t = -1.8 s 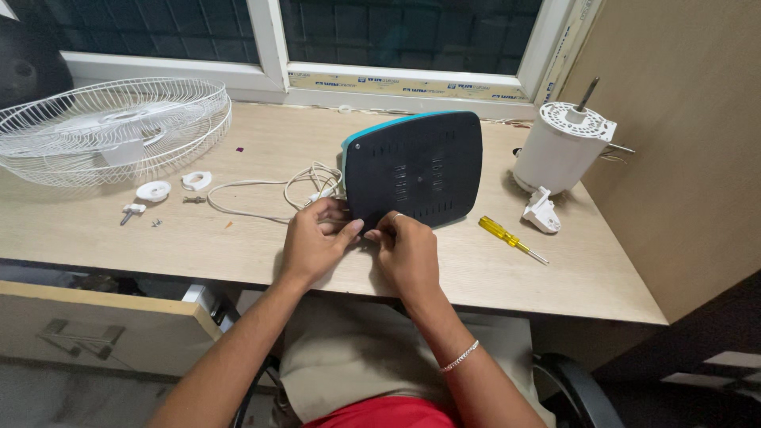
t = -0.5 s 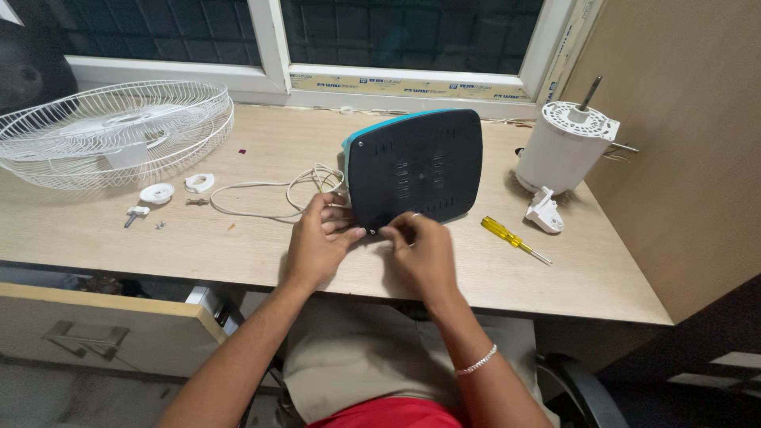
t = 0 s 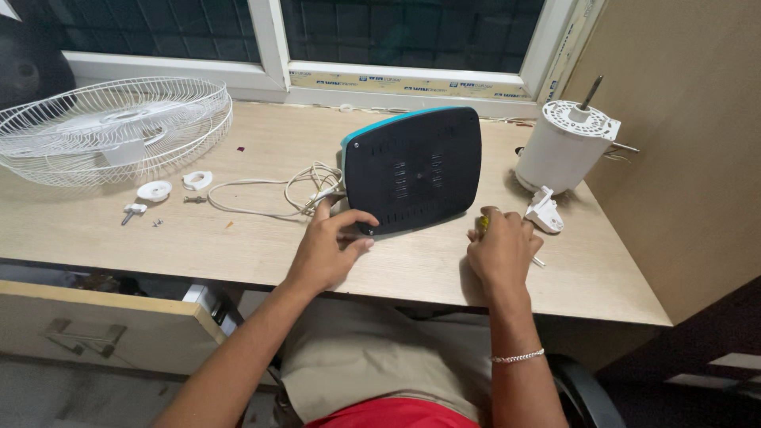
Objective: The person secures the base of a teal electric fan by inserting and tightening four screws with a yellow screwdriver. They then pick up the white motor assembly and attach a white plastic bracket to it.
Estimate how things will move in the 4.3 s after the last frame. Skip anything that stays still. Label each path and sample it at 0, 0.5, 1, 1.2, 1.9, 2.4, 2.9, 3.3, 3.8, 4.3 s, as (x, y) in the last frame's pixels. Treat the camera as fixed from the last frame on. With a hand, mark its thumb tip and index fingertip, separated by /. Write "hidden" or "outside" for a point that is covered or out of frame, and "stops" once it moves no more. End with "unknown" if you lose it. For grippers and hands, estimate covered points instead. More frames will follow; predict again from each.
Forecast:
teal fan base with black bottom plate and cord: (411, 169) (412, 169) (386, 163) stops
yellow screwdriver: (509, 239) (472, 221) (395, 218) (389, 228) (393, 233) stops
left hand: (371, 240)/(374, 225) (374, 242)/(373, 231) (350, 225)/(348, 214) (351, 226)/(349, 216) (357, 230)/(356, 220) stops
right hand: (472, 234)/(484, 213) (466, 212)/(468, 195) (409, 226)/(409, 214) (391, 236)/(396, 225) (393, 237)/(398, 231) (387, 238)/(393, 226) (381, 241)/(393, 233) (382, 239)/(396, 237) (378, 231)/(393, 233) (381, 229)/(389, 232)

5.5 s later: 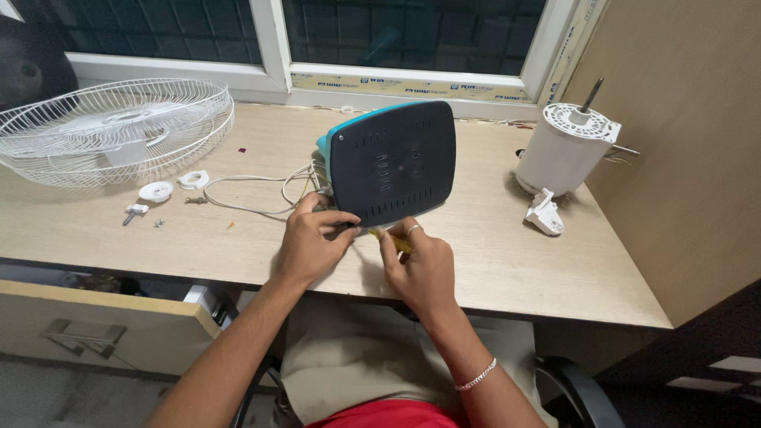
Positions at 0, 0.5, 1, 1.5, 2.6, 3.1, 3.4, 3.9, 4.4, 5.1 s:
left hand: (356, 229)/(358, 218) (357, 229)/(358, 218) (355, 227)/(358, 217) (354, 228)/(357, 216) (351, 219)/(332, 214) (345, 205)/(345, 210) (342, 205)/(343, 217) (344, 207)/(342, 220) (344, 208)/(341, 217) (345, 209)/(341, 213)
right hand: (380, 232)/(389, 236) (380, 229)/(385, 236) (384, 235)/(388, 229) (375, 239)/(388, 232) (386, 241)/(392, 232) (383, 238)/(386, 234) (382, 247)/(390, 237) (380, 242)/(388, 240) stops

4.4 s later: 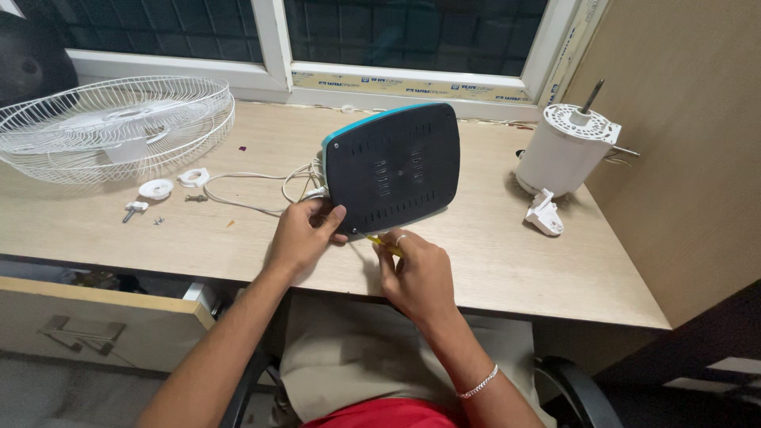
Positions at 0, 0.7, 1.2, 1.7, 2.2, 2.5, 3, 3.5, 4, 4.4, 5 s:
yellow screwdriver: (388, 245) (381, 241) (381, 242) (386, 246) (384, 247) (385, 248) (385, 249) (382, 250) (384, 253) (420, 212) (487, 229)
left hand: (344, 207)/(342, 217) (346, 209)/(342, 213) (344, 208)/(341, 214) (344, 209)/(342, 214) (343, 208)/(343, 214) (343, 209)/(342, 214) (347, 208)/(344, 216) (343, 203)/(340, 218) (342, 201)/(344, 214) (334, 196)/(339, 208) (348, 227)/(331, 197)
right hand: (377, 244)/(383, 239) (378, 240)/(382, 236) (379, 247)/(378, 237) (374, 246)/(379, 239) (372, 247)/(377, 237) (372, 244)/(375, 239) (370, 245)/(383, 244) (368, 247)/(381, 250) (369, 241)/(380, 252) (430, 219)/(426, 218) (480, 234)/(485, 219)

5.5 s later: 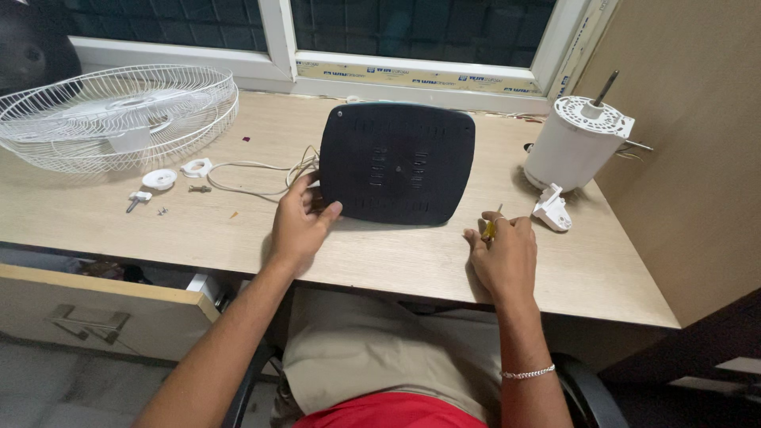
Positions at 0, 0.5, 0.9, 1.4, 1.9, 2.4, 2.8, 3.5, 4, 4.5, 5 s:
teal fan base with black bottom plate and cord: (396, 164) (386, 162) (396, 157) (392, 159) (388, 162) (386, 152) stops
small silver screw: hidden hidden (316, 165) (313, 138) (334, 102) (332, 93) stops
small silver screw: (159, 213) (159, 213) (159, 213) (159, 213) (159, 213) (159, 213) hidden hidden hidden (349, 246) (354, 238)
left hand: (339, 202)/(328, 172) (307, 176)/(296, 181) (358, 202)/(309, 156) (337, 189)/(300, 156) (342, 192)/(323, 154) (333, 193)/(326, 175) (190, 181)/(187, 172) (166, 215)/(153, 206) (276, 209)/(274, 192) (350, 232)/(346, 224) (341, 226)/(339, 216)
right hand: (465, 233)/(485, 221) (459, 237)/(486, 222) (451, 238)/(484, 224) (447, 221)/(490, 183) (431, 231)/(452, 206) (420, 233)/(452, 191) (359, 244)/(358, 235) (321, 260)/(310, 250) (338, 244)/(340, 233) (358, 247)/(360, 239) (358, 240)/(360, 241)

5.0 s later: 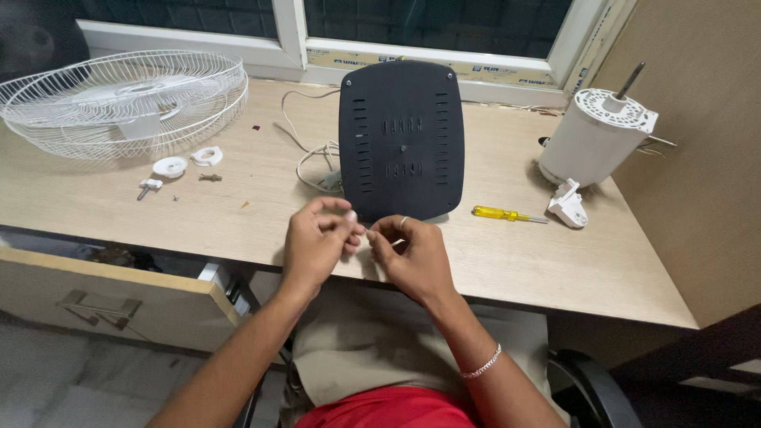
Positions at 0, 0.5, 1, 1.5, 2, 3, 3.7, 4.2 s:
teal fan base with black bottom plate and cord: (402, 144) (408, 141) (416, 145) stops
yellow screwdriver: (508, 215) (508, 215) (508, 215) (508, 215) (508, 215) (466, 214) (412, 225) (413, 227)
small silver screw: (348, 82) (353, 84) (361, 90) (359, 91) (362, 87) (368, 87) stops
small silver screw: (367, 231) (393, 217) (389, 223) (386, 223) (386, 220) (390, 222) stops
left hand: (352, 219)/(350, 208) (371, 194)/(371, 194) (376, 208)/(372, 210) (379, 207)/(372, 211) (378, 206)/(348, 174) (390, 228)/(386, 214) stops
right hand: (370, 233)/(371, 234) (395, 218)/(396, 222) (389, 223)/(391, 229) (386, 222)/(391, 227) (445, 202)/(451, 200) (473, 211)/(484, 186) (418, 231)/(426, 212) (422, 233)/(430, 199)

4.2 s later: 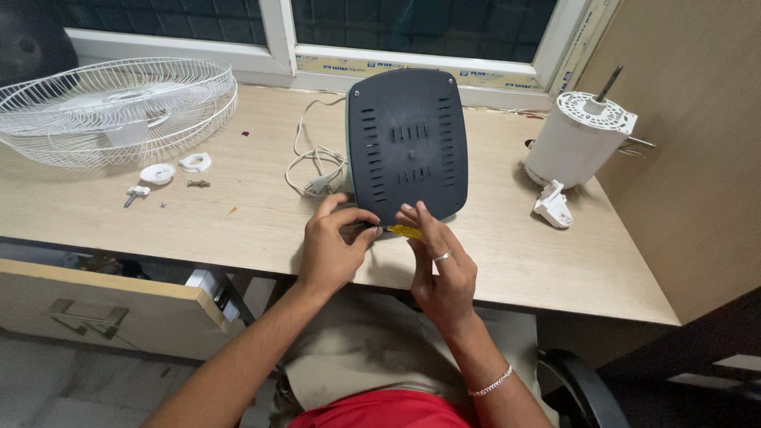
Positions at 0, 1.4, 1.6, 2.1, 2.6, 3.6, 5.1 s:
small silver screw: (357, 93) (359, 93) (358, 94) (359, 94) (360, 94) (357, 95) (338, 102)
right hand: (411, 236)/(417, 202) (405, 236)/(413, 217) (402, 243)/(410, 222) (407, 243)/(413, 222) (404, 242)/(412, 218) (406, 238)/(410, 220) (395, 249)/(397, 245)

